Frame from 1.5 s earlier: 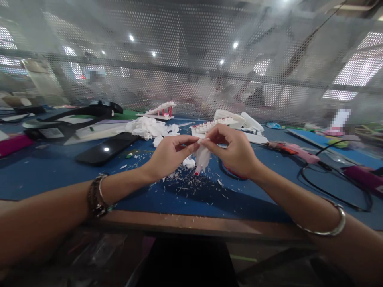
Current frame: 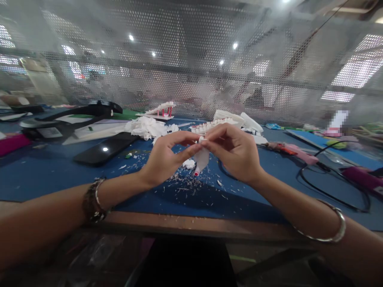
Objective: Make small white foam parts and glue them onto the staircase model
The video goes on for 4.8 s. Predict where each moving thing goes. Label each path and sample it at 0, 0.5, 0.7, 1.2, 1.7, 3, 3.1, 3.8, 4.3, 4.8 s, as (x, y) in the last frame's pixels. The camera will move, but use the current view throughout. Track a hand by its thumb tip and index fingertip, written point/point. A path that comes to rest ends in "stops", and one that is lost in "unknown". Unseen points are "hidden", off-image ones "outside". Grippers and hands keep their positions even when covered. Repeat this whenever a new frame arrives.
left hand: (202, 146)/(204, 144) (200, 145)/(203, 143) (201, 145)/(202, 145) (201, 144)/(203, 149) (201, 145)/(207, 148) (198, 147)/(203, 147) (199, 148)/(202, 148) (196, 144)/(202, 143) (198, 142)/(196, 141) (202, 150)/(204, 155)
right hand: (203, 143)/(208, 146) (203, 144)/(206, 142) (203, 146)/(205, 143) (201, 148)/(194, 147) (203, 147)/(200, 148) (201, 145)/(206, 149) (201, 145)/(207, 149) (202, 143)/(206, 142) stops

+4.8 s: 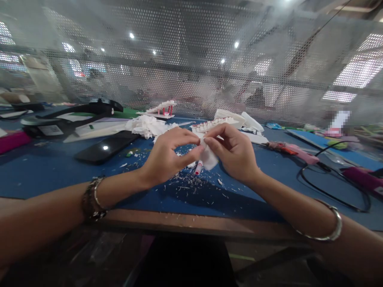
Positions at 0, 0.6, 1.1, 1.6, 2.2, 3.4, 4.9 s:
small white foam piece: (206, 153) (206, 152) (203, 147) (203, 146) (199, 145) (204, 152) (203, 146)
left hand: (203, 148)/(205, 154) (206, 145)/(201, 163) (199, 144)/(204, 147) (201, 142)/(203, 141) (198, 139)/(201, 141) (205, 153)/(206, 151) (199, 141)/(207, 150)
right hand: (204, 140)/(206, 142) (207, 143)/(205, 147) (207, 140)/(203, 139) (206, 140)/(202, 141) (201, 146)/(197, 133) (200, 146)/(206, 146) (211, 138)/(211, 141)

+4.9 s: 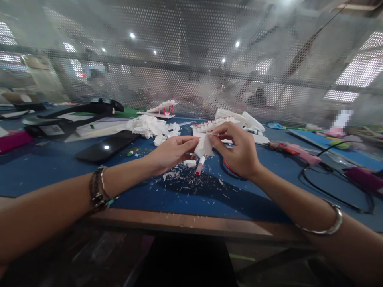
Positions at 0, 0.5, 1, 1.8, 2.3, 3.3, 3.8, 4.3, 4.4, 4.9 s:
left hand: (199, 140)/(208, 150) (201, 143)/(199, 141) (202, 144)/(204, 142) (201, 141)/(203, 139) (199, 141)/(202, 140) (202, 142)/(203, 141) (199, 140)/(199, 140) (200, 142)/(200, 145) (200, 143)/(201, 145) (203, 146)/(204, 142)
right hand: (212, 138)/(211, 140) (204, 146)/(205, 138) (204, 141)/(206, 142) (205, 141)/(208, 142) (203, 142)/(203, 140) (204, 140)/(203, 143) (206, 144)/(204, 139) (203, 146)/(199, 144) (201, 146)/(201, 145) (202, 143)/(204, 144)

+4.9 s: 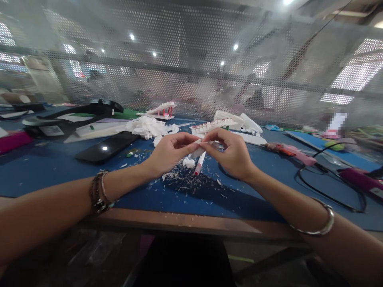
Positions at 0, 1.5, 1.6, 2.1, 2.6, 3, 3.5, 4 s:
right hand: (201, 144)/(202, 145) (200, 145)/(210, 146) (200, 144)/(210, 146) (203, 141)/(206, 140) (201, 146)/(196, 144) (202, 145)/(199, 148) (201, 145)/(205, 150) (202, 142)/(204, 148)

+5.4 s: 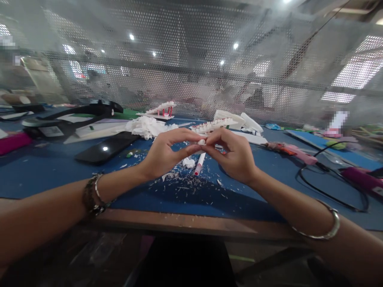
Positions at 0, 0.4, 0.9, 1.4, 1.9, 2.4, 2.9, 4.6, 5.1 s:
small white foam piece: (202, 143) (200, 144) (197, 145) (197, 150) (200, 146) (201, 143) (201, 146) (199, 146) (196, 142)
pink hot glue gun: (291, 151) (291, 151) (291, 151) (291, 151) (291, 151) (291, 151) (291, 151) (291, 151) (275, 132)
left hand: (202, 148)/(207, 144) (201, 144)/(202, 146) (201, 143)/(201, 151) (200, 146)/(201, 149) (203, 149)/(205, 149) (200, 144)/(206, 142) (202, 147)/(200, 148) (199, 150)/(199, 150) (195, 146)/(197, 146)
right hand: (201, 146)/(208, 150) (201, 149)/(202, 141) (202, 147)/(196, 148) (202, 145)/(202, 148) (202, 144)/(206, 147) (202, 141)/(210, 145) (201, 148)/(210, 146) (259, 115)/(260, 119) unknown

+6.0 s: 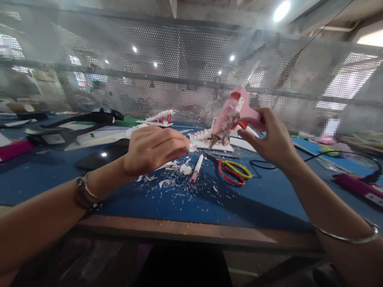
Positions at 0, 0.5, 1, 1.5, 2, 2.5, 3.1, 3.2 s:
small white foam piece: (192, 147) (193, 152) (194, 152) (193, 152) (192, 148) (199, 160) (202, 167) (203, 172)
pink hot glue gun: (233, 112) (224, 116) (224, 117) (243, 117) (279, 155) (283, 155) stops
left hand: (187, 150)/(188, 147) (190, 155)/(191, 152) (191, 157)/(192, 151) (191, 158)/(191, 153) (192, 148)/(189, 150) (201, 159)/(200, 158) (202, 167)/(205, 171) (202, 172)/(206, 177)
right hand: (235, 132)/(247, 121) (231, 132)/(238, 120) (231, 131)/(237, 122) (247, 129)/(259, 129) (275, 157)/(294, 158) (195, 171)/(193, 148) (202, 169)/(200, 163) (203, 175)/(200, 169)

